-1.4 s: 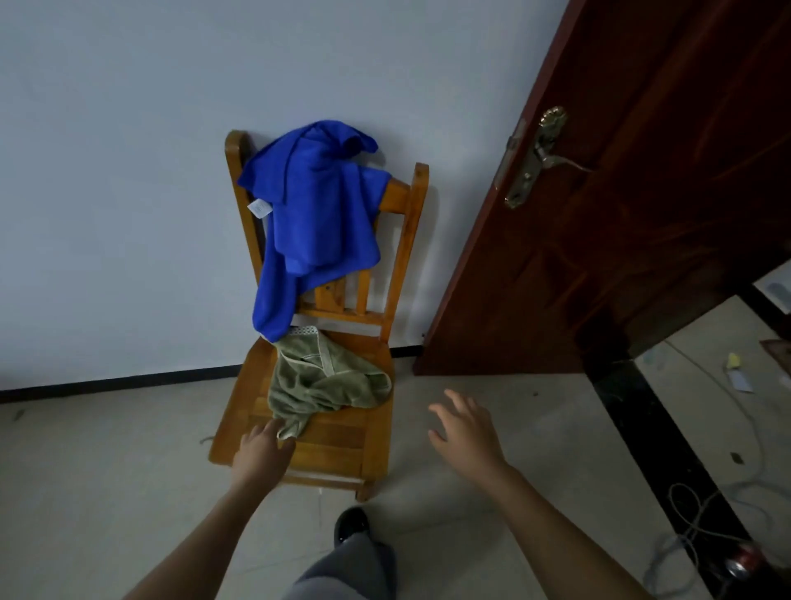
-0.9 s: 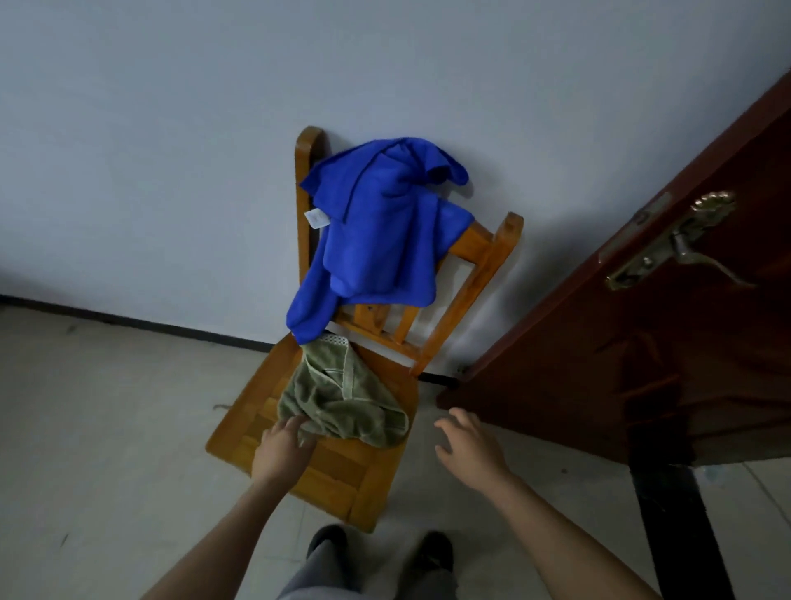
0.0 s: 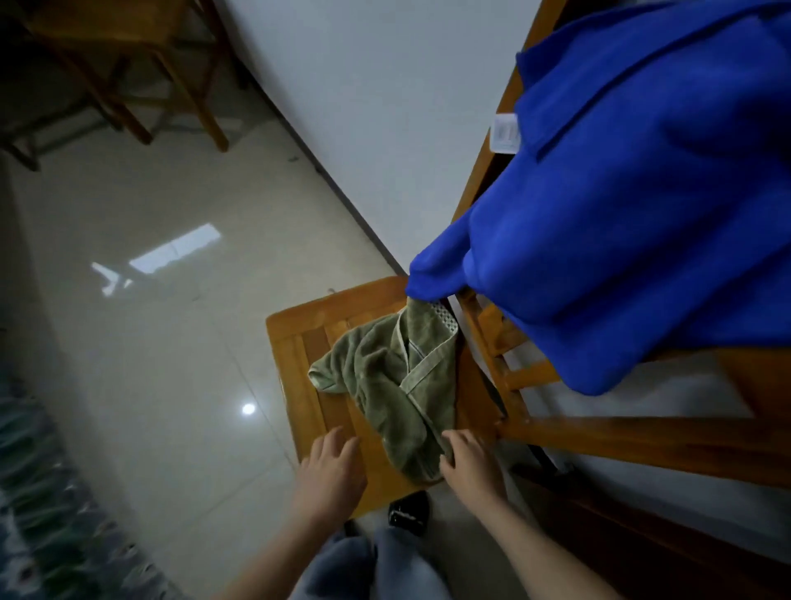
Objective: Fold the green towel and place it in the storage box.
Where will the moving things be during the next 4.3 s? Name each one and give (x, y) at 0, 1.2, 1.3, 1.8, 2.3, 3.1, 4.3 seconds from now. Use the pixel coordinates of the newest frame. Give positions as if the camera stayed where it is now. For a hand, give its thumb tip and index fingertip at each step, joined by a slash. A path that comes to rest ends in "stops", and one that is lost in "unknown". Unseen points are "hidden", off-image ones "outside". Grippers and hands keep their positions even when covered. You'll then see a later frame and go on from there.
green striped towel: (398, 381) (360, 418) (354, 424) (303, 437) (112, 321) (187, 370) (222, 360)
left hand: (367, 458)/(359, 418) (307, 464)/(304, 456) (294, 459)/(293, 454) (247, 390)/(232, 338) outside unknown
right hand: (440, 446)/(440, 423) (431, 438)/(431, 438) (422, 427)/(422, 431) (359, 313)/(345, 316) unknown

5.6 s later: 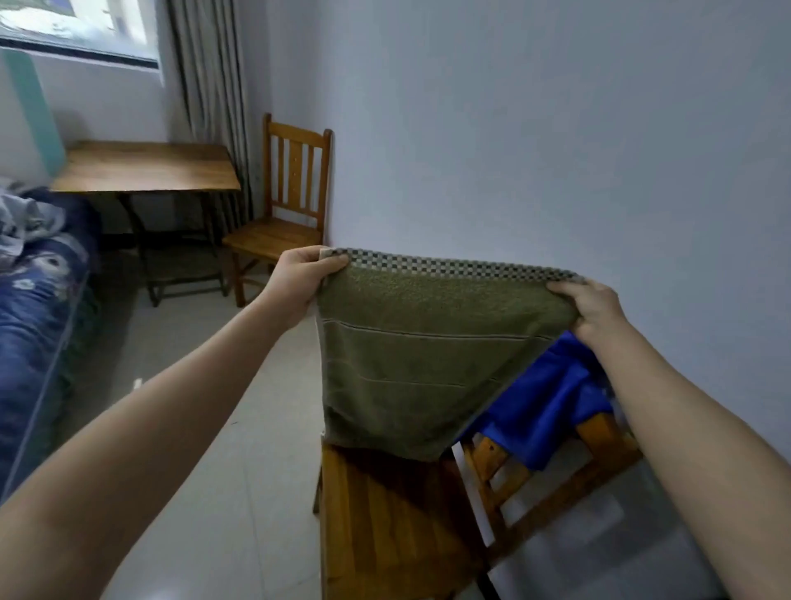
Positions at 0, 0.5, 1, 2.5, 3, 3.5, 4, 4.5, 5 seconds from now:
green striped towel: (426, 353) (447, 555) (420, 578) (383, 528) (384, 531) (382, 492) (378, 503) (379, 487) (380, 513)
left hand: (347, 256)/(351, 262) (338, 487)/(343, 496) (324, 549)/(338, 550) (313, 480)/(310, 483) (317, 480)/(316, 482) (317, 440)/(317, 435) (325, 546)/(315, 564) (307, 555)/(311, 551) outside
right hand: (542, 287)/(554, 280) (536, 487)/(543, 482) (513, 535)/(509, 531) (429, 471)/(429, 472) (427, 473)/(429, 464) (428, 431)/(431, 427) (444, 537)/(451, 530) (469, 518)/(465, 522) (466, 557)/(468, 560)

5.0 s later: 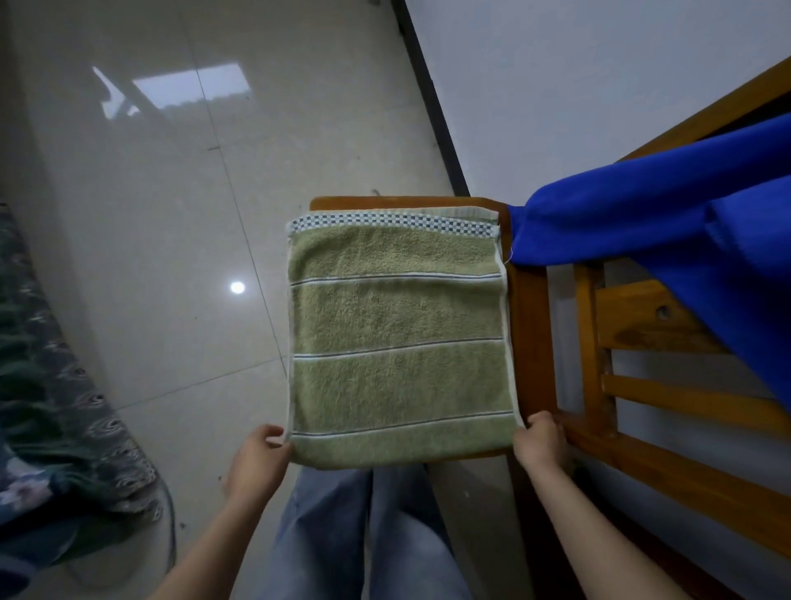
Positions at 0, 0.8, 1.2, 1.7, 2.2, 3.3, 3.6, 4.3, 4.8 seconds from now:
green striped towel: (399, 338) (401, 336) (403, 331) (403, 332) (401, 310) (412, 362) (407, 364) (445, 340) (444, 343)
left hand: (293, 446)/(286, 436) (326, 278)/(316, 248) (313, 235)/(310, 202) (309, 237)/(303, 231) (265, 217)/(273, 210) (286, 456)/(292, 437) (318, 437)/(321, 411) (404, 333)/(399, 282) (362, 398)/(357, 355)
right hand: (522, 424)/(522, 422) (483, 229)/(481, 219) (488, 207)/(486, 197) (484, 215)/(479, 208) (523, 211)/(513, 205) (545, 402)/(535, 381) (494, 392)/(491, 367) (484, 320)/(508, 283) (506, 357)/(550, 346)

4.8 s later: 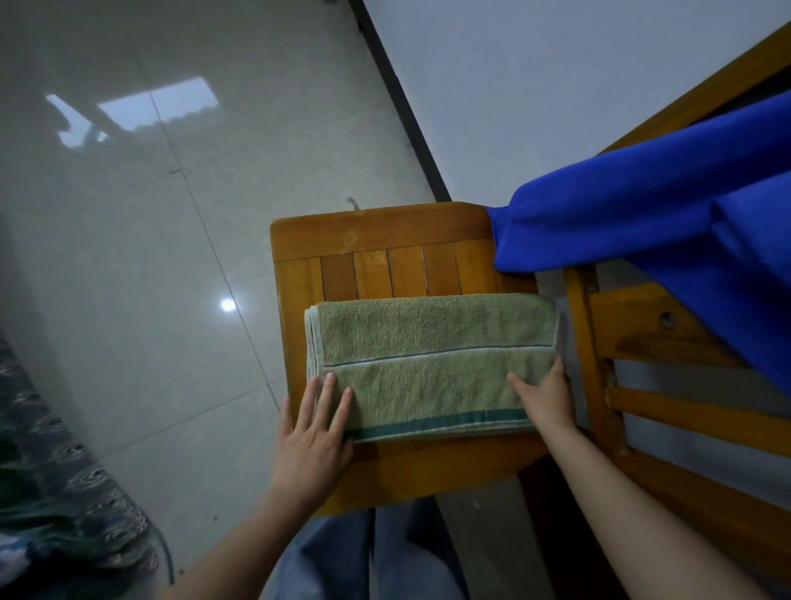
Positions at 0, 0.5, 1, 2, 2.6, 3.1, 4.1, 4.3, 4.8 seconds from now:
green striped towel: (433, 366) (423, 372) (369, 373) (361, 375) (362, 372) (366, 458) (443, 489) hidden hidden
left hand: (348, 438)/(340, 389) (331, 426)/(331, 382) (313, 375)/(306, 347) (352, 355)/(339, 310) (352, 375)/(341, 319) (345, 518)/(358, 467) (328, 566)/(385, 497) unknown
right hand: (501, 374)/(548, 356) (512, 383)/(515, 380) (379, 379)/(388, 331) (366, 365)/(384, 312) (375, 398)/(378, 345) (378, 532)/(377, 469) (546, 530)/(510, 505) unknown

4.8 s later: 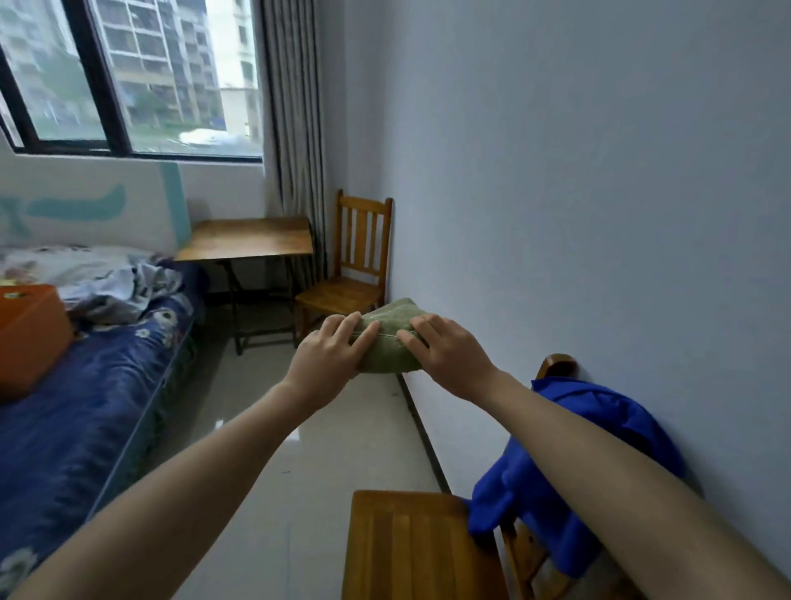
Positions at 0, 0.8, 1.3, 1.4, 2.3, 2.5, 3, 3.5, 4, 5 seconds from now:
green striped towel: (388, 336) (117, 309) (190, 281) (195, 268) (112, 243) (128, 267) (121, 259) (30, 251) outside (18, 338)
left hand: (344, 380)/(367, 326) (75, 331)/(92, 288) (154, 317)/(168, 269) (163, 309)/(176, 258) (95, 253)/(97, 239) (109, 265)/(116, 254) (103, 279)/(105, 255) (20, 266)/(9, 251) outside (31, 341)/(26, 344)
right hand: (414, 349)/(404, 327) (152, 313)/(128, 290) (211, 279)/(201, 265) (213, 263)/(206, 254) (129, 239)/(121, 237) (146, 253)/(141, 255) (145, 255)/(128, 246) (61, 244)/(41, 240) (15, 269)/outside (40, 326)/(37, 333)

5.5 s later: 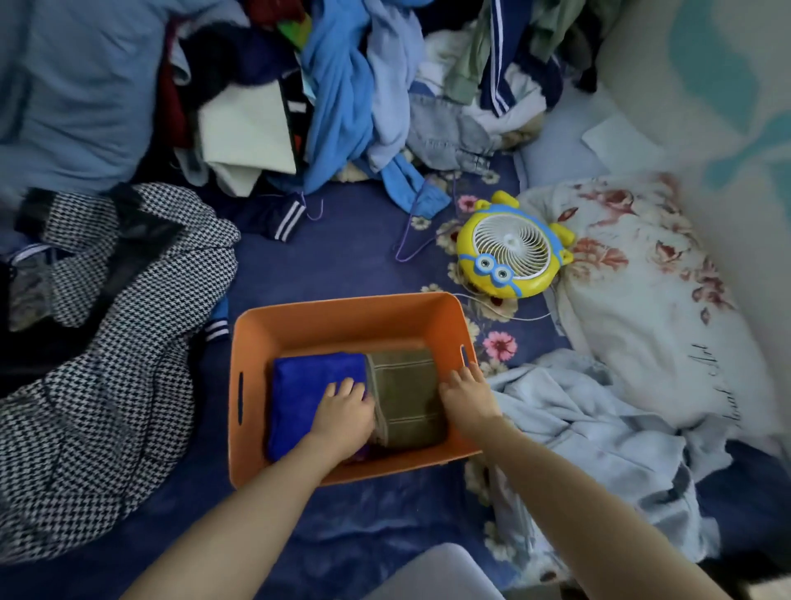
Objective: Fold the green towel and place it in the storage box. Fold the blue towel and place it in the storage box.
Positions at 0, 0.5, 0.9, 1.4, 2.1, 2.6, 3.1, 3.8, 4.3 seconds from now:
left hand: (355, 442)/(350, 430) (301, 410)/(294, 390) (304, 390)/(287, 363) outside unknown
right hand: (454, 404)/(459, 413) (459, 358)/(452, 333) (513, 378)/(503, 333) (381, 510)/(333, 465) unknown

